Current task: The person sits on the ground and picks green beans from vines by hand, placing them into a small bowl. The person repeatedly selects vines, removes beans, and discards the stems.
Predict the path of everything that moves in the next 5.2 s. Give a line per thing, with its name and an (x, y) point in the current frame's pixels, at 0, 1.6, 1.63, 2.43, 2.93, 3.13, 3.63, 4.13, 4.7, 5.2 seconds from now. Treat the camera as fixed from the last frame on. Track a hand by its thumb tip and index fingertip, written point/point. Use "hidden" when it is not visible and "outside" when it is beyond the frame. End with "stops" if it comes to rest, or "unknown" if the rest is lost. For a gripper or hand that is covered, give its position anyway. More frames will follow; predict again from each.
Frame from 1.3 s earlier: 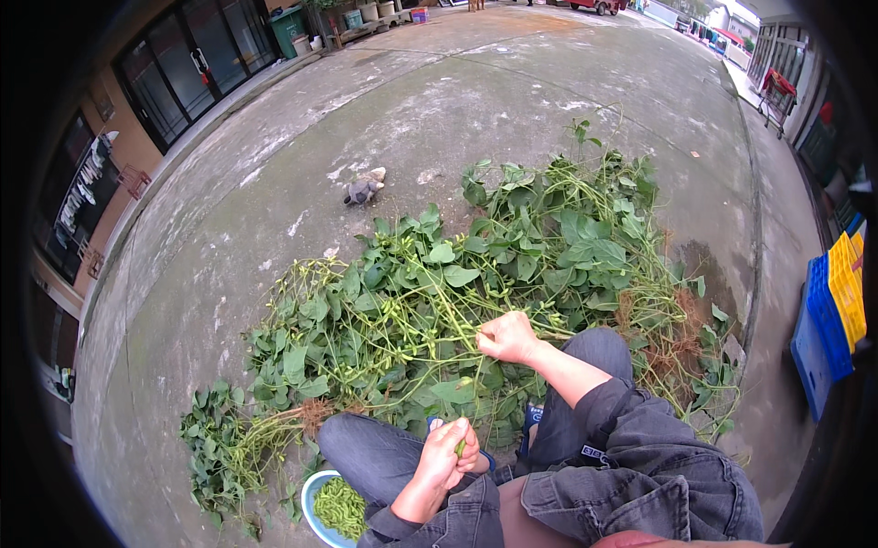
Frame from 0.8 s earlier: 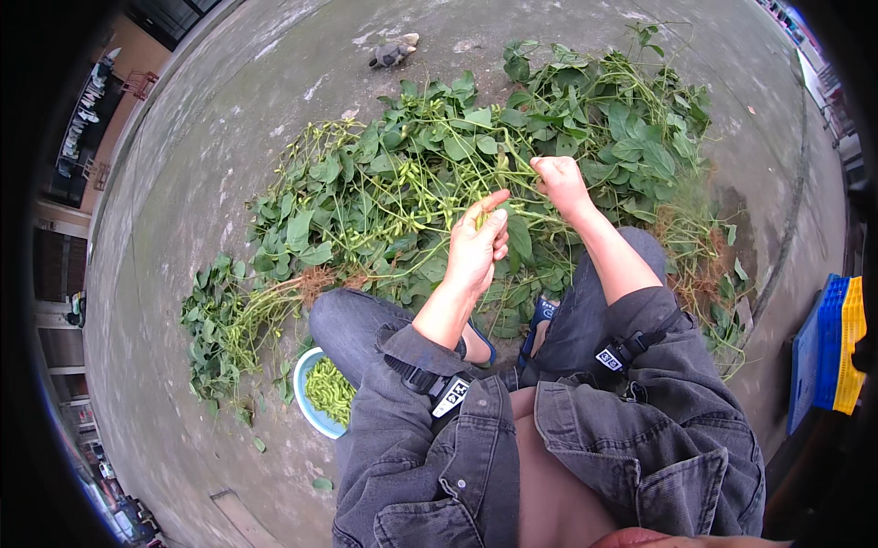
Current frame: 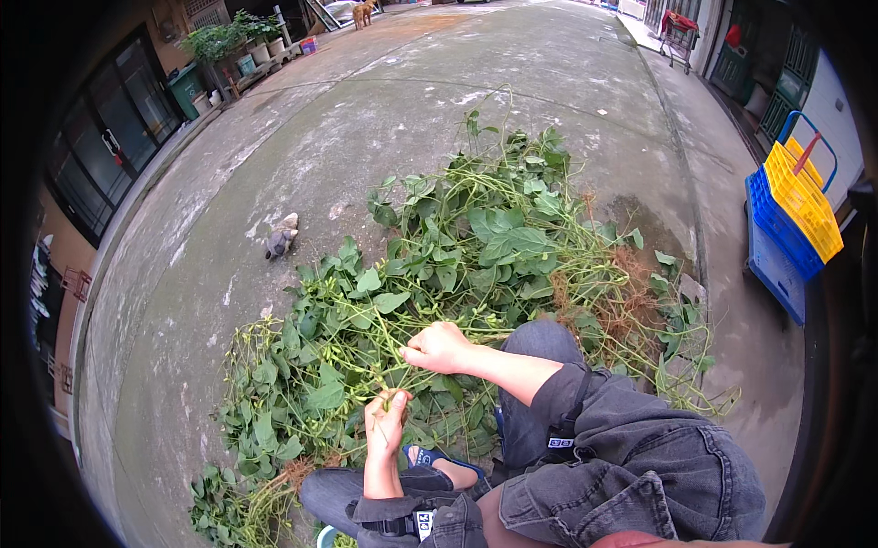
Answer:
soybean plant with roots: (377, 359) (416, 355) (416, 356) (399, 344) (408, 342) (412, 339) (414, 337) (430, 372) (397, 365) (395, 371)
leafy soybean branch: hidden hidden hidden (437, 294) (447, 273) (456, 248) (445, 252) (423, 264) (489, 190) (474, 62)
left hand: (404, 392)/(408, 399) outside outside (457, 338)/(450, 308) (481, 333)/(454, 311) (479, 328)/(452, 310) (471, 313)/(453, 307) (477, 364)/(461, 351) (430, 363)/(411, 350) (428, 391)/(413, 371)
right hand: (404, 353)/(421, 358) (463, 360)/(456, 336) (471, 347)/(465, 326) (501, 298)/(500, 294) (513, 239)/(511, 252) (521, 218)/(519, 228) (494, 223)/(498, 244) (471, 227)/(484, 250) (587, 118)/(591, 132) unknown

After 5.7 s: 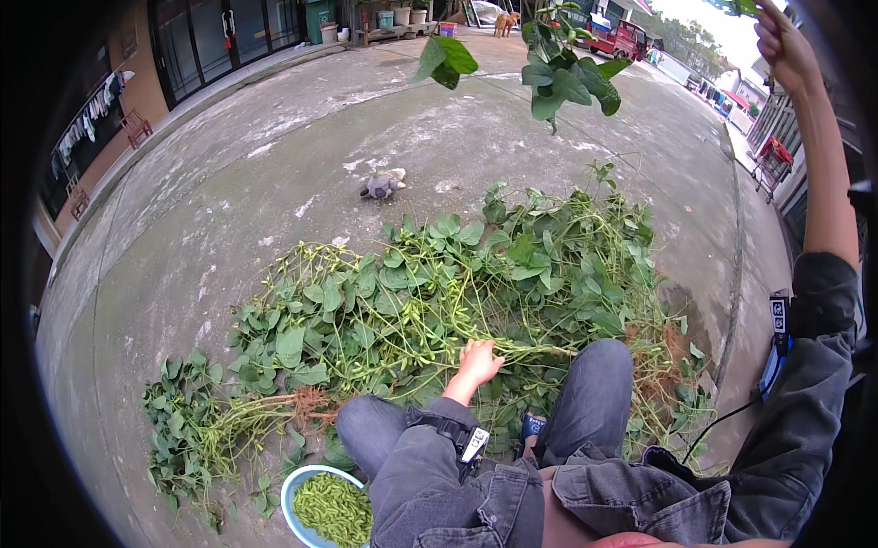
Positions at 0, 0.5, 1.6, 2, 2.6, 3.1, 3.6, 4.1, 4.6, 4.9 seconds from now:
soybean plant with roots: (460, 349) (483, 358) stops
leafy soybean branch: (576, 41) (434, 291) (472, 361) (468, 358) (466, 351) (461, 364) (519, 354) (527, 370) (470, 366) (468, 303)
handful of green bean pods: hidden hidden hidden (522, 366) (523, 359) (527, 372) (495, 324) (524, 343) (486, 323) (443, 343)
left hand: (503, 361)/(492, 342) (438, 299)/(459, 295) (537, 372)/(532, 348) (505, 354)/(526, 346) (528, 349)/(534, 346) (537, 359)/(540, 369) (521, 325)/(514, 334) (540, 356)/(525, 363) (497, 321)/(499, 324) (435, 323)/(442, 334)

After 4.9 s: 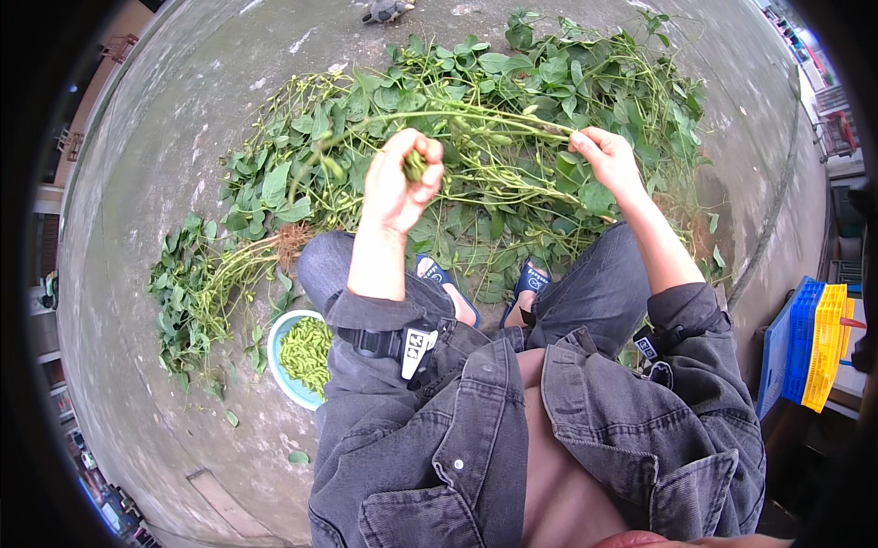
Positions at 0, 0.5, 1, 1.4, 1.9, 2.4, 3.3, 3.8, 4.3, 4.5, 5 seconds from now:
leafy soybean branch: (460, 121) (449, 69) (435, 90) (426, 118) (496, 91) (461, 87) (510, 112) (500, 163) (478, 171) (478, 171) (523, 208)
handful of green bean pods: (414, 164) (484, 143) (482, 161) (503, 168) (329, 279) hidden hidden hidden hidden hidden hidden
handful of green bean pods: hidden hidden hidden hidden hidden hidden (382, 277) (378, 257) (375, 239) (388, 242) (385, 358)
left hand: (406, 139)/(414, 153) (515, 139)/(507, 128) (513, 155)/(505, 142) (523, 165)/(514, 163) (339, 269)/(345, 265) (285, 323)/(276, 317) (379, 254)/(392, 269) (382, 186)/(397, 208) (417, 232)/(399, 222) (404, 235)/(407, 230) (400, 359)/(392, 362)
right hand: (570, 137)/(572, 147) (545, 141)/(538, 156) (535, 150)/(525, 164) (532, 139)/(527, 150) (588, 100)/(593, 113) (548, 107)/(557, 125) (626, 103)/(643, 117) (605, 109)/(623, 123) (585, 112)/(605, 124) (584, 114)/(603, 125) (610, 100)/(626, 111)

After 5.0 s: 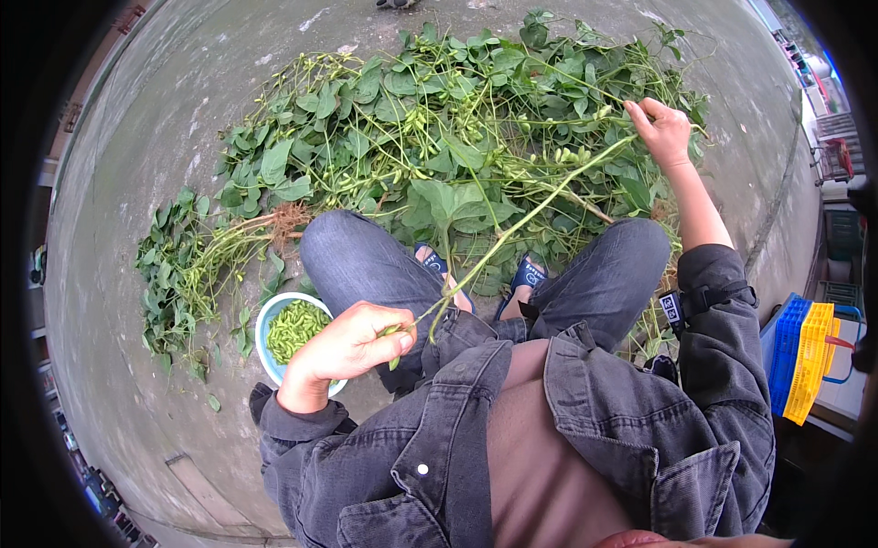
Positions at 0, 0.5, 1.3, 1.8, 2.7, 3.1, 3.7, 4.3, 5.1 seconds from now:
leafy soybean branch: (542, 199) (574, 55) (480, 83) (459, 103) (536, 80) (498, 83) (539, 64) (489, 99) (601, 150)
handful of green bean pods: (394, 342) (441, 239) (502, 144) (499, 171) (491, 205) (496, 160) (449, 288) (496, 172) hidden
left hand: (410, 344)/(399, 348) (440, 215)/(449, 217) (504, 111)/(507, 120) (515, 144)/(524, 156) (489, 170)/(496, 192) (506, 128)/(512, 119) (483, 262)/(482, 289) (517, 134)/(521, 137) (244, 246)/(238, 236)
right hand: (627, 105)/(641, 117) (647, 83)/(638, 91) (561, 107)/(562, 127) (561, 103)/(566, 126) (605, 110)/(603, 122) (571, 125)/(568, 140) (634, 91)/(629, 102) (563, 116)/(562, 134) (637, 97)/(621, 98)

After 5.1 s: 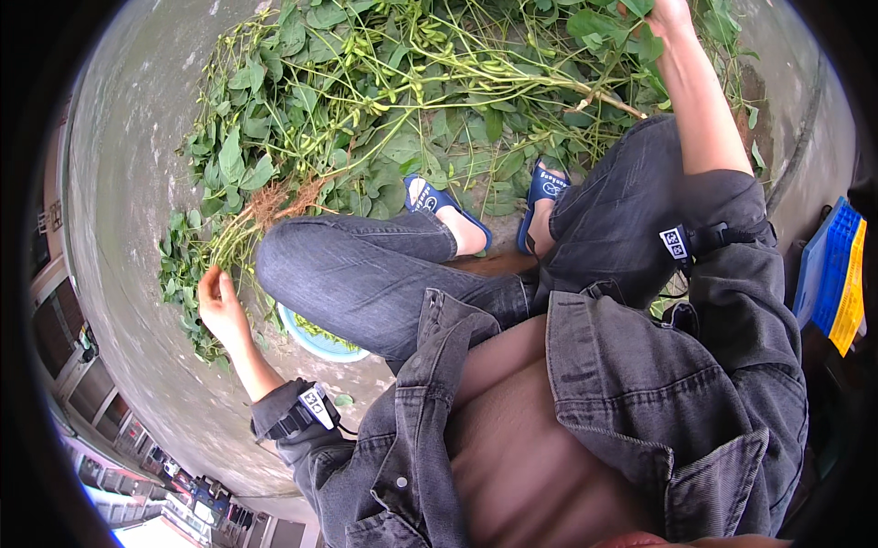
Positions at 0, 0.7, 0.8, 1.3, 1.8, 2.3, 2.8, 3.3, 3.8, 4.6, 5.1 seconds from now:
leafy soybean branch: (604, 25) (611, 31) (611, 32) (634, 45) (614, 23) (393, 5) (328, 50) outside outside outside (367, 15)
handful of green bean pods: hidden hidden hidden hidden hidden hidden hidden (428, 73) (416, 41) (401, 200) (505, 47)
left hand: (221, 274)/(213, 265) (468, 135)/(463, 128) (473, 135)/(465, 128) (506, 114)/(496, 112) (524, 145)/(522, 142) (467, 26)/(437, 3) (409, 51)/(377, 10) (471, 55)/(408, 24) (476, 23)/outside (444, 156)/(443, 198) outside/(521, 31)
right hand: outside outside outside outside outside outside/(580, 2) outside outside (514, 9)/(523, 29) outside outside/(540, 11)

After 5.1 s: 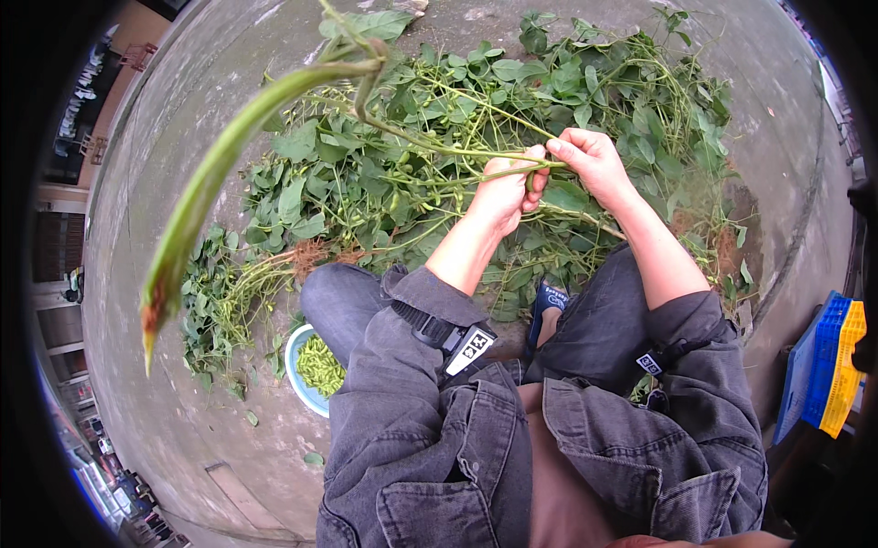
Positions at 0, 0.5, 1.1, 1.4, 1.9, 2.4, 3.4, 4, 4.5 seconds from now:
leafy soybean branch: (446, 137) (528, 95) (509, 95) (504, 91) (479, 140) (539, 133) (527, 156) (510, 162) (497, 158)
handful of green bean pods: (530, 182) (478, 229) (456, 154) (470, 175) (492, 211) (513, 245) (486, 201) (494, 206) (470, 192)
left hand: (539, 146)/(542, 172) (488, 197)/(507, 194) (481, 131)/(478, 132) (491, 118)/(490, 121) (553, 150)/(549, 151) (519, 223)/(525, 232) (515, 200)/(503, 189) (506, 189)/(505, 192) (495, 172)/(482, 165)
right hand: (553, 140)/(558, 156) (617, 114)/(625, 134) (598, 123)/(598, 135) (613, 109)/(614, 90) (539, 122)/(557, 141) (603, 89)/(615, 120) (579, 115)/(602, 141) (539, 132)/(570, 154) (528, 150)/(561, 170)

